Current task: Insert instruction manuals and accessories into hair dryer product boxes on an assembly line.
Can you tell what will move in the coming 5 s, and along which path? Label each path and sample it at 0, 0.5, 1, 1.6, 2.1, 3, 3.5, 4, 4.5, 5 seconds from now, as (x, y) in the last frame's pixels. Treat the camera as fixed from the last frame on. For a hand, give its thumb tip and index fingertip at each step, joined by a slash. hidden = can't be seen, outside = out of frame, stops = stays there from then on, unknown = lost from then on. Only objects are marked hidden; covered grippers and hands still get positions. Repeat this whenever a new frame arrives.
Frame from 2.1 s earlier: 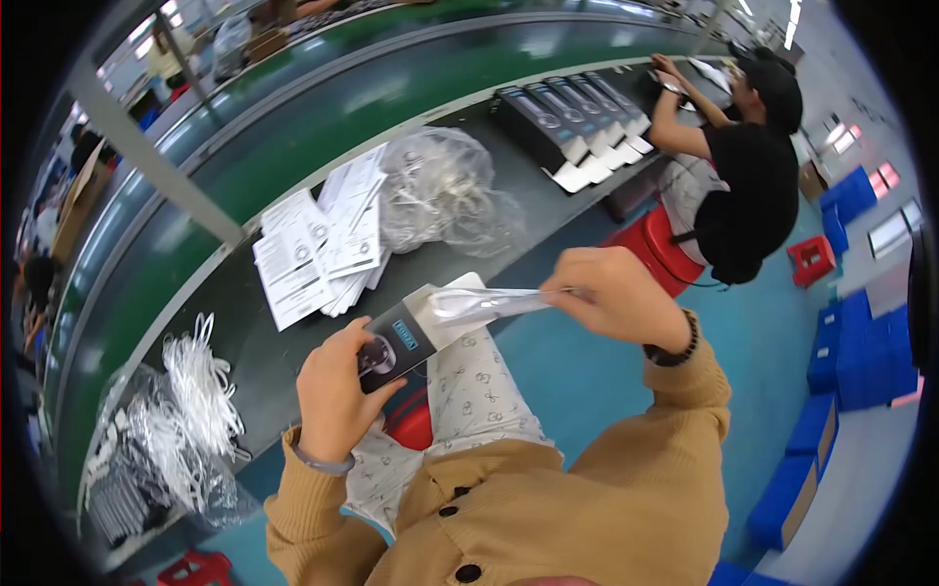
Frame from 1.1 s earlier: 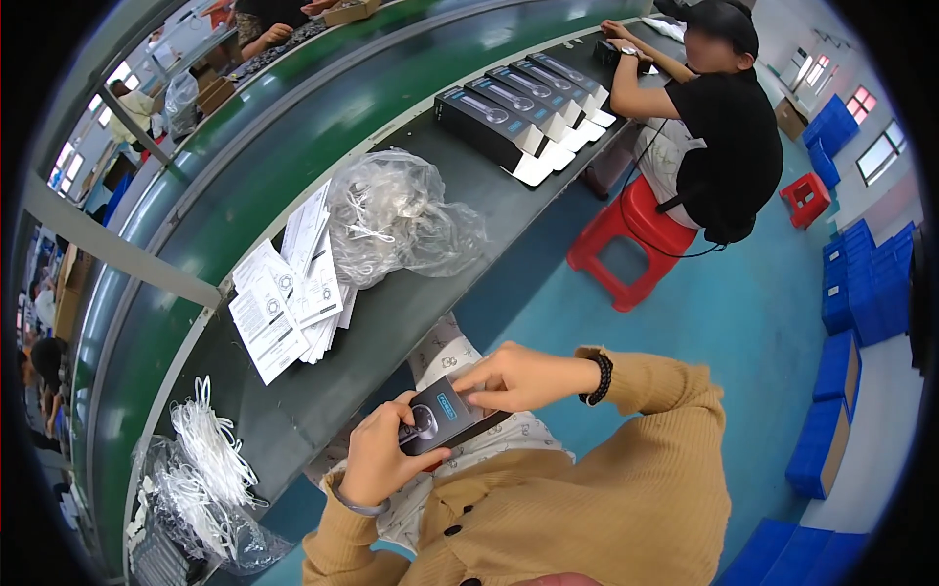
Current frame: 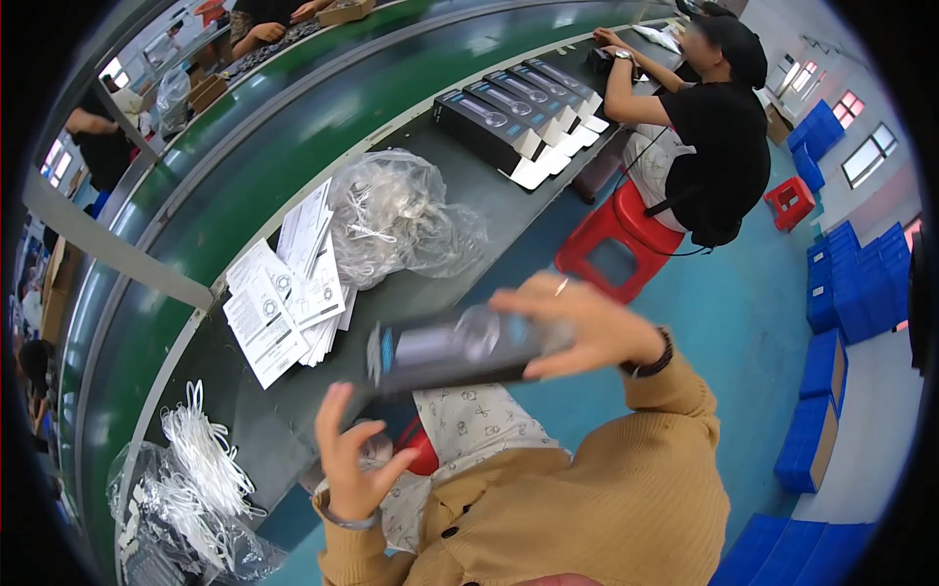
black product box: (462, 349) (563, 210) (499, 187) (507, 140) (452, 160) (484, 136) stops
black product box: hidden hidden hidden hidden hidden hidden hidden (145, 557) (169, 563) (156, 564)
left hand: (416, 450)/(376, 426) (408, 451)/(399, 442) (426, 458)/(416, 447) (423, 461)/(413, 449) (419, 459)/(410, 449) (417, 450)/(407, 441) (420, 447)/(410, 438) (396, 516)/(379, 481) (162, 558)/(151, 572) (162, 565)/(143, 575)
right hand: (535, 367)/(503, 297) (594, 243)/(608, 201) (526, 218)/(542, 175) (529, 167)/(548, 144) (476, 188)/(490, 157) (595, 364)/(602, 348) outside/(682, 561) outside (281, 423)/(270, 409) (309, 351)/(295, 341)

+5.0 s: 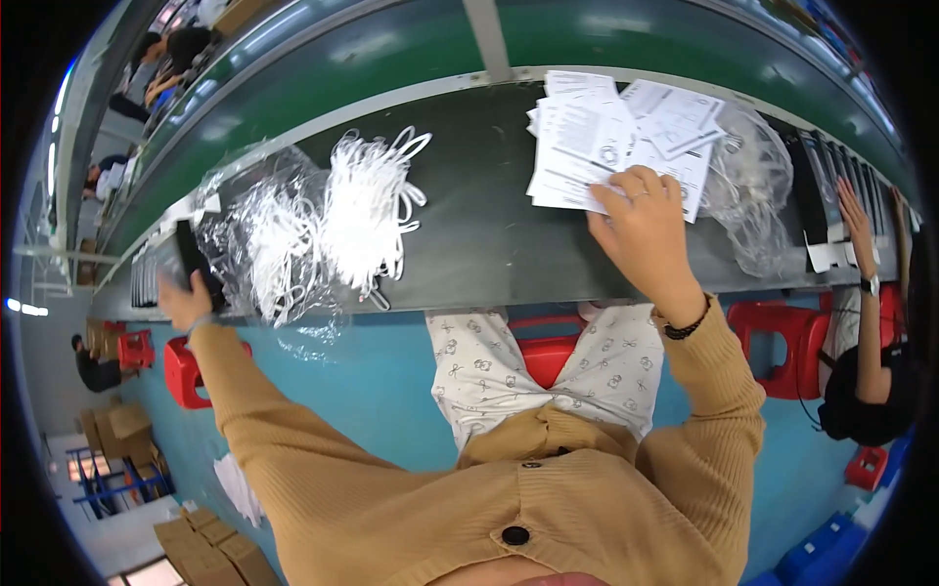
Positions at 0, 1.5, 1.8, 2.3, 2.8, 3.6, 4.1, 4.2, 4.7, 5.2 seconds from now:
black product box: (191, 264) (463, 217) (463, 217) (463, 217) (463, 217) (463, 217) (463, 217) (463, 217) (463, 217) (466, 271)
white instruction manual: (581, 155) (570, 296) (587, 296) (491, 364) (436, 383) (410, 359) (454, 353) (464, 353) (622, 221) (602, 268)
coiled white cable: hidden (723, 178) (757, 193) hidden hidden hidden hidden hidden hidden hidden
white wrist strap: hidden hidden hidden hidden hidden (383, 378) (396, 325) (398, 322) hidden hidden
left hand: (197, 266)/(164, 265) (507, 264)/(587, 246) (536, 275)/(591, 245) (461, 346)/(491, 323) (412, 368)/(433, 355) (383, 375)/(421, 320) (431, 336)/(447, 321) (439, 329)/(454, 317) (493, 251)/(426, 176) (455, 323)/(430, 266)
right hand: (605, 211)/(604, 192) (726, 183)/(735, 176) (748, 201)/(756, 196) (482, 279)/(469, 260) (363, 228)/(352, 218) (445, 380)/(461, 384) (493, 391)/(493, 344) (506, 391)/(509, 341) (679, 261)/(682, 251) (678, 274)/(679, 271)

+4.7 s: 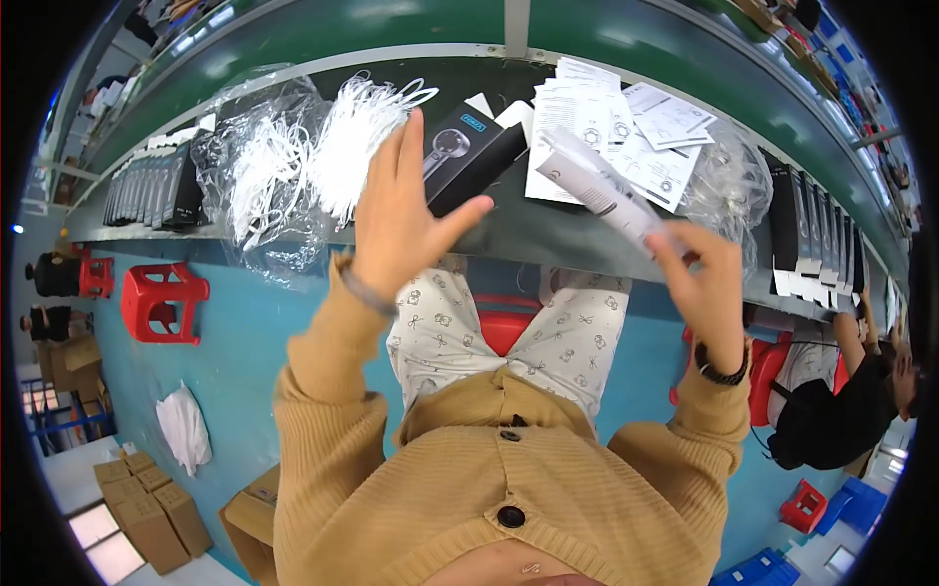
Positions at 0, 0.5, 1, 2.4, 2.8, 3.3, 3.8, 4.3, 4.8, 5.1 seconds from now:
black product box: (467, 155) (444, 217) (450, 188) (633, 203) (771, 207) stops
white instruction manual: (602, 190) (574, 226) (508, 183) hidden hidden hidden hidden hidden hidden hidden
white instruction manual: (565, 139) (565, 139) (565, 139) (565, 139) (565, 139) (496, 212) (420, 290) (397, 296) (459, 265) (488, 265)
white wrist strap: hidden hidden hidden hidden hidden hidden hidden (406, 106) (433, 155) (478, 246)
left hand: (473, 200)/(427, 116) (424, 264)/(414, 197) (430, 229)/(431, 157) (510, 247)/(534, 155) (461, 222)/(446, 173) (475, 272)/(487, 255) (376, 289)/(423, 239) (345, 283)/(398, 249) (381, 244)/(457, 209) (437, 232)/(500, 210)
right hand: (649, 238)/(653, 230) (647, 248)/(648, 245) (514, 196)/(515, 184) (682, 285)/(718, 218) (767, 228)/(791, 225) (571, 272)/(583, 238) (460, 289)/(451, 236) (407, 132)/(402, 126) (471, 220)/(483, 220) (520, 334)/(539, 314)

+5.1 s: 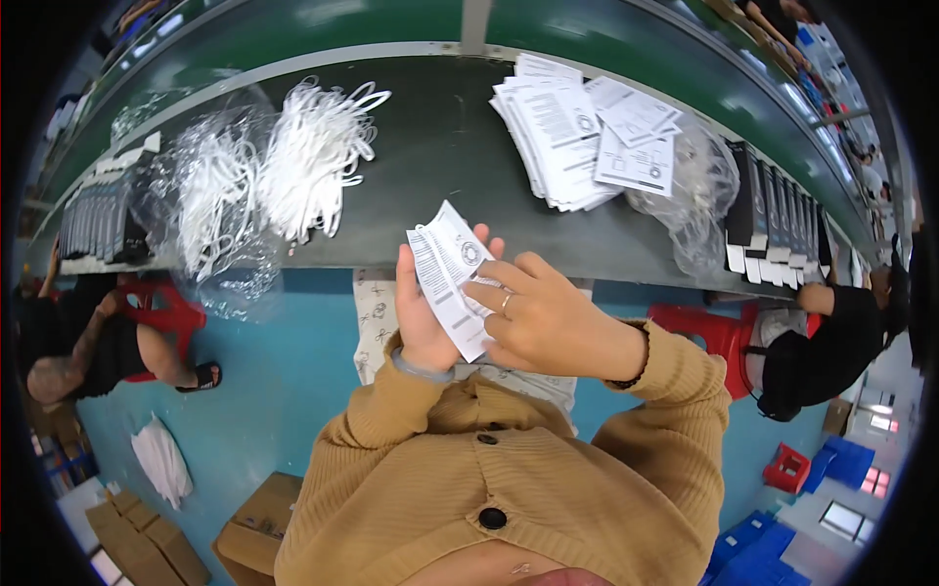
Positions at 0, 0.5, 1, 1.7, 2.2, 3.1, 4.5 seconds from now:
black product box: (125, 215) (125, 215) (125, 215) (125, 215) (125, 215) (125, 215) (303, 301)
white instruction manual: (455, 278) (481, 286) (456, 291) (504, 301) (519, 297) (338, 283) (492, 241)
coiled white cable: hidden hidden hidden (728, 159) (616, 242) hidden hidden
white wrist strap: (445, 261) (463, 289) (460, 298) (483, 298) (501, 287) hidden hidden
left hand: (399, 248)/(464, 220) (412, 243)/(457, 226) (391, 248)/(469, 231) (437, 246)/(494, 244) (443, 247)/(516, 238) (311, 249)/(331, 227) (299, 339)/(261, 272)
right hand: (494, 349)/(513, 327) (684, 150)/(684, 138) (684, 144)/(690, 134) (731, 137)/(730, 133) (638, 198)/(627, 202) (443, 282)/(439, 276) (588, 253)/(584, 243)

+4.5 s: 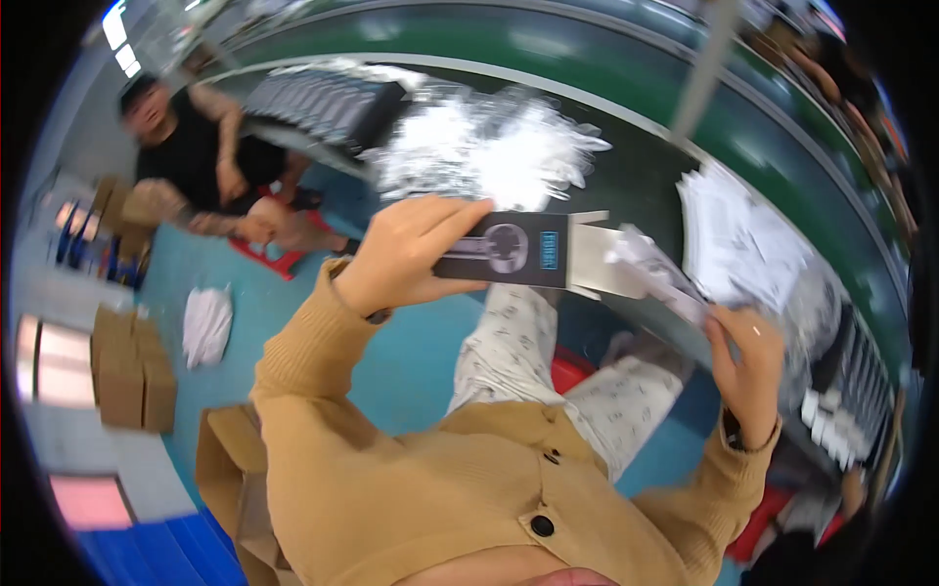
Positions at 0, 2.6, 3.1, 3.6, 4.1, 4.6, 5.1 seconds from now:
black product box: (499, 249) (841, 346) stops
white instruction manual: hidden (769, 281) (781, 289) (661, 305) (654, 329) (594, 314) (599, 323)
coiled white cable: hidden hidden hidden hidden hidden (808, 307) (848, 307)
right hand: (713, 322)/(714, 311) (783, 303)/(779, 320) (806, 327)/(812, 308) (805, 329)/(807, 325) (771, 301)/(788, 292) (821, 300)/(819, 301) (863, 302)/(861, 297)

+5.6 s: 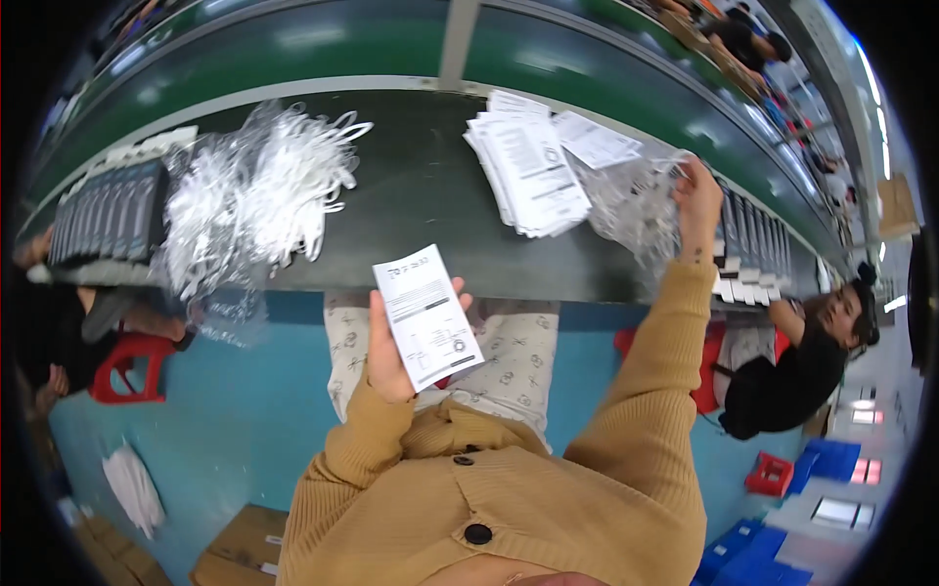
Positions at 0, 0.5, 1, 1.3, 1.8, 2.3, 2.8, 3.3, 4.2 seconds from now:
black product box: (147, 212) (147, 212) (147, 212) (147, 212) (147, 212) (147, 212) (153, 202) (294, 235) (458, 340)
white instruction manual: (427, 316) (470, 324) (400, 336) (383, 328) (375, 333) (387, 302) (467, 259) (564, 253) hidden
coiled white cable: (668, 164) (564, 285) (379, 320) (359, 328) hidden hidden hidden hidden hidden
white wrist strap: hidden hidden (344, 179) (349, 178) (350, 304) (345, 287) (431, 242) (546, 246) hidden
left hand: (374, 288)/(436, 267) (423, 291)/(488, 283) (362, 311)/(403, 298) (328, 314)/(380, 283) (350, 308)/(371, 294) (370, 331)/(368, 286) (170, 209)/(135, 197) (264, 304)/(231, 228) (426, 376)/(442, 306)
right hand: (694, 160)/(684, 161) (576, 250)/(566, 260) (355, 184)/(350, 175) (377, 188)/(382, 184) (404, 366)/(395, 331) (435, 325)/(435, 319) (519, 287)/(521, 282) (618, 289)/(623, 281) (524, 350)/(521, 341)

